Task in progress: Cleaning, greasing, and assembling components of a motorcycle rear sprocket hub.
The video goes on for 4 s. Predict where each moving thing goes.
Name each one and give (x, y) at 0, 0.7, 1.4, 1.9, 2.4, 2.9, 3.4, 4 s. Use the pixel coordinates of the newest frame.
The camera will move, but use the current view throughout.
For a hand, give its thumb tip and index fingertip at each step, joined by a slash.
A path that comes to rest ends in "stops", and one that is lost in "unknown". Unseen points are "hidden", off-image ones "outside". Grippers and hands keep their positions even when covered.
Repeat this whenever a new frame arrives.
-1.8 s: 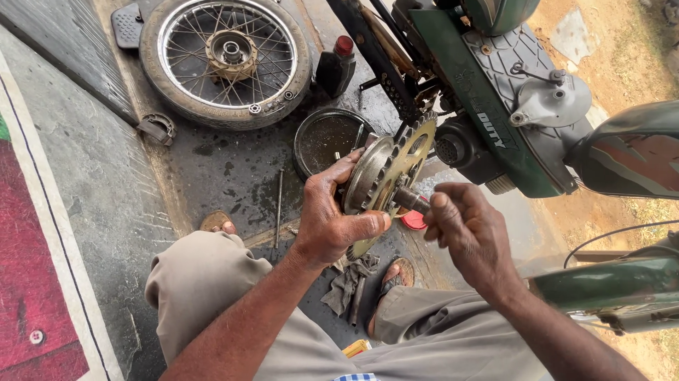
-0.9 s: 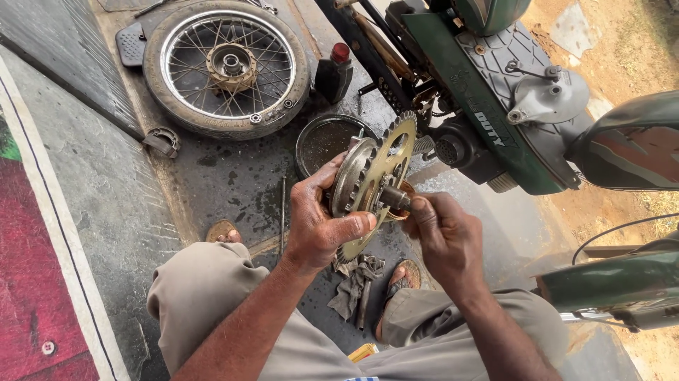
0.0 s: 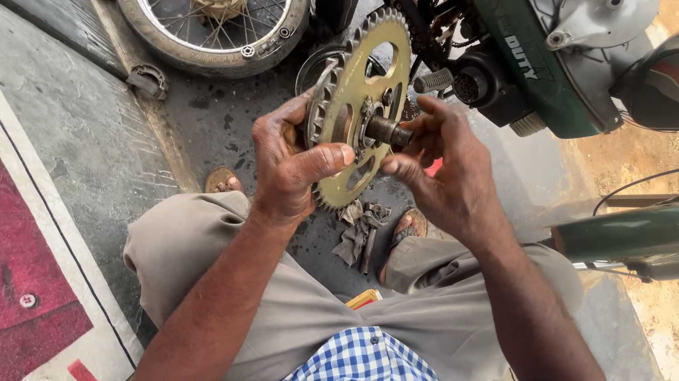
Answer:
gold rear sprocket with hub: (361, 114) (258, 29) (268, 91) (251, 101) (251, 86) stops
small brush with pale green handle: (376, 71) (376, 71) (376, 71) (376, 71) (376, 71) (376, 71) (390, 72) (369, 77)
left hand: (339, 155)/(350, 99) (241, 51)/(248, 53) (249, 116)/(252, 113) (223, 128)/(218, 120) (285, 101)/(286, 84) (347, 100)/(350, 104) (346, 90)/(349, 94) (349, 100)/(352, 99)
right hand: (393, 151)/(409, 125) (299, 57)/(306, 57) (281, 113)/(286, 111) (267, 117)/(259, 113) (362, 113)/(368, 112) (351, 112)/(352, 109) (375, 99)/(386, 96) (360, 86)/(358, 84)

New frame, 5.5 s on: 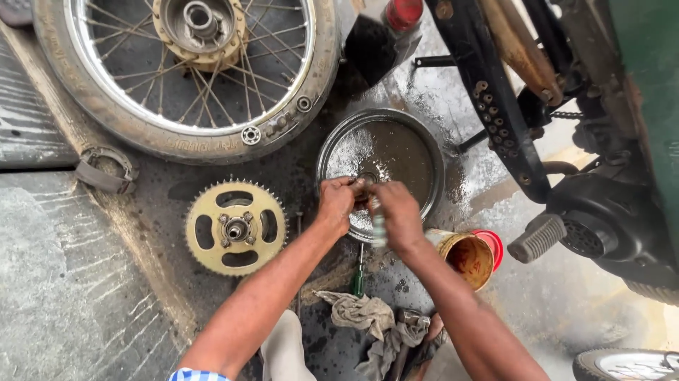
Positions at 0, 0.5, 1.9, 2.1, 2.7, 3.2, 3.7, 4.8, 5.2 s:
black rubber seal ring: (361, 190) (361, 194) (366, 193) (366, 189) (364, 192) (362, 190) (362, 186) (379, 277) (396, 364)
small brush with pale green handle: (377, 217) (390, 218) (394, 209) (377, 221) (403, 192) (385, 206) (407, 169) (385, 224) (385, 224)
dark grey rag: (390, 347) (390, 347) (390, 347) (390, 347) (390, 347) (390, 347) (390, 347) (391, 319) (413, 377)
left hand: (359, 184)/(365, 186) (361, 182)/(367, 184) (364, 190)/(370, 182) (362, 192)/(369, 184) (360, 194)/(364, 194) (357, 190)/(362, 190) (363, 188)/(358, 184) (370, 297)/(365, 289) outside/(385, 375)
right hand: (377, 191)/(378, 185) (375, 195)/(375, 191) (375, 199)/(375, 194) (373, 210)/(368, 199) (382, 182)/(381, 179) (382, 192)/(383, 184) (382, 193)/(393, 187) (408, 319)/(406, 314) (436, 371)/(436, 367)

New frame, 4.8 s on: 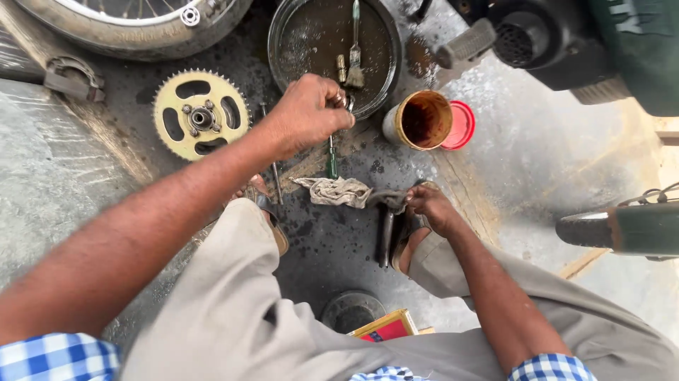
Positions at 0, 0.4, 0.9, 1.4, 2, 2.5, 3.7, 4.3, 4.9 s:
black rubber seal ring: (348, 103) (362, 150) (392, 195) (397, 187) (403, 176) (400, 167) (414, 181) (410, 197) (406, 183)
dark grey rag: (388, 198) (411, 226) (490, 293) (479, 252) (525, 337) (494, 286) outside outside outside
left hand: (342, 123)/(338, 120) (359, 169)/(355, 166) (389, 203)/(391, 202) (384, 177)/(390, 187) (387, 181)/(392, 184) (399, 183)/(408, 194) (414, 198)/(420, 190) (414, 239)/(435, 184) (392, 206)/(397, 164)
right hand: (407, 199)/(404, 195) (422, 203)/(422, 199) (437, 182)/(427, 180) (403, 157)/(396, 156) (413, 176)/(414, 154) (441, 161)/(431, 140) (424, 180)/(429, 158) (420, 205)/(406, 180) (418, 187)/(408, 185)

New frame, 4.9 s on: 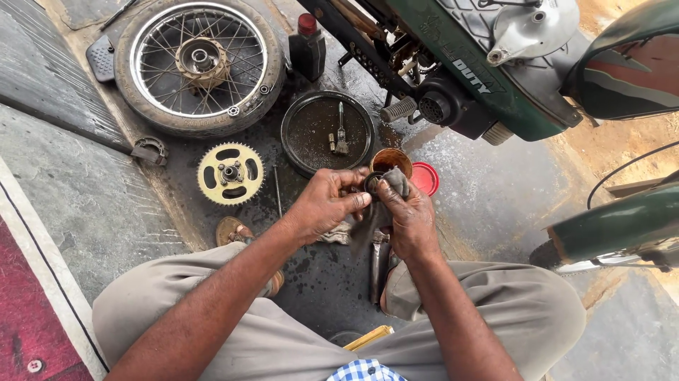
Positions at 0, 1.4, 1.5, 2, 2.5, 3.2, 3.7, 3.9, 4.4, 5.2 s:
black rubber seal ring: (375, 185) (374, 199) (374, 196) (380, 187) (382, 196) (382, 198) (391, 187) (386, 199) (395, 189) (390, 211)
dark grey rag: (390, 190) hidden hidden (385, 206) hidden hidden (389, 211) (413, 203) (405, 205) (418, 208)
left hand: (366, 201)/(368, 174) (370, 202)/(372, 208) (369, 200)/(371, 206) (373, 195)/(372, 172) (378, 196)/(382, 207) (374, 206)/(378, 206) (386, 196)/(382, 194) (379, 191)/(379, 197) (387, 201)/(392, 197) (387, 205)/(385, 220)
right hand: (381, 186)/(376, 186) (380, 197)/(380, 186) (380, 193)/(383, 184) (389, 189)/(386, 186) (390, 196)/(393, 188) (392, 196)/(395, 190) (400, 190)/(399, 188) (403, 196)/(402, 190) (408, 191)/(406, 188) (405, 202)/(402, 197)

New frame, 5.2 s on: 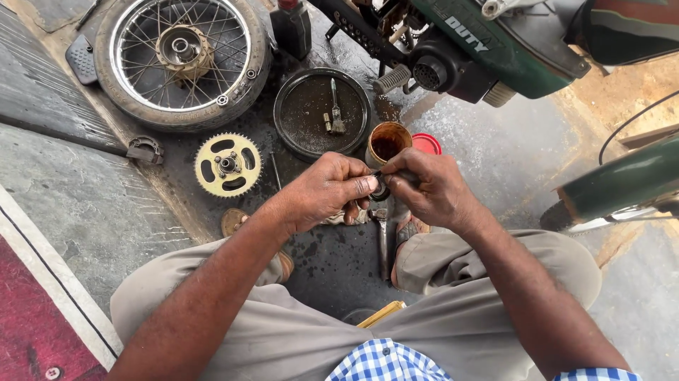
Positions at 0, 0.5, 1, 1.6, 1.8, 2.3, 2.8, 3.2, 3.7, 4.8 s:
black rubber seal ring: (379, 186) (373, 181) (381, 186) (382, 174) (383, 195) (389, 175) (380, 178) (378, 162) (386, 155) hidden
dark grey rag: (407, 180) (407, 179) (406, 177) (386, 200) (408, 197) (393, 197) (412, 179) (382, 195) (381, 196) hidden
left hand: (375, 180)/(375, 196) (372, 183)/(378, 193) (378, 192)/(386, 183) (374, 177)/(375, 185) (381, 193)/(384, 202) (384, 186)/(388, 183) (380, 184)/(385, 196) (368, 171)/(378, 175) (378, 172)/(382, 181) (346, 204)/(340, 177)
right hand: (394, 176)/(390, 171) (382, 186)/(382, 171) (389, 180)/(389, 171) (397, 174)/(396, 175) (394, 186)/(396, 182) (400, 172)/(400, 172) (392, 173)/(392, 171) (393, 161)/(395, 163) (394, 161)/(395, 162) (335, 163)/(327, 159)

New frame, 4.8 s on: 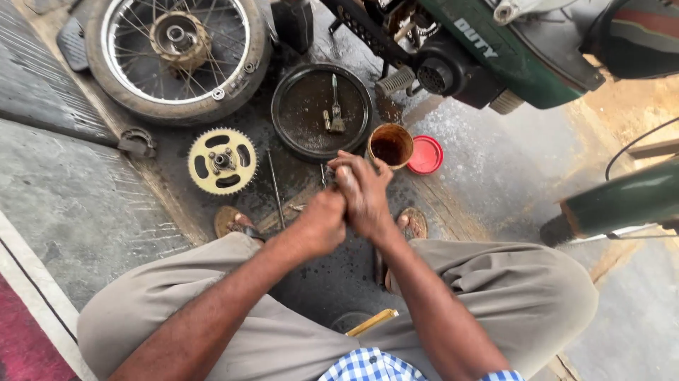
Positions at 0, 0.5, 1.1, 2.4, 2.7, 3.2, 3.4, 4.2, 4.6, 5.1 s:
black rubber seal ring: hidden (354, 202) (330, 208) (281, 153) (288, 139) (339, 173) (356, 197) (352, 191) (361, 193) (366, 190)
left hand: (353, 210)/(348, 182) (342, 197)/(353, 202) (321, 203)/(330, 212) (274, 158)/(285, 146) (276, 148)/(287, 121) (323, 191)/(339, 143) (341, 220)/(360, 169) (343, 215)/(356, 164) (345, 213)/(366, 167) (361, 215)/(371, 167)
right hand: (345, 169)/(336, 163) (351, 162)/(341, 170) (321, 171)/(317, 182) (375, 184)/(386, 175) (376, 172)/(397, 147) (373, 288)/(431, 185) (344, 296)/(403, 226) (353, 296)/(396, 233) (379, 297)/(440, 210) (362, 297)/(422, 210)

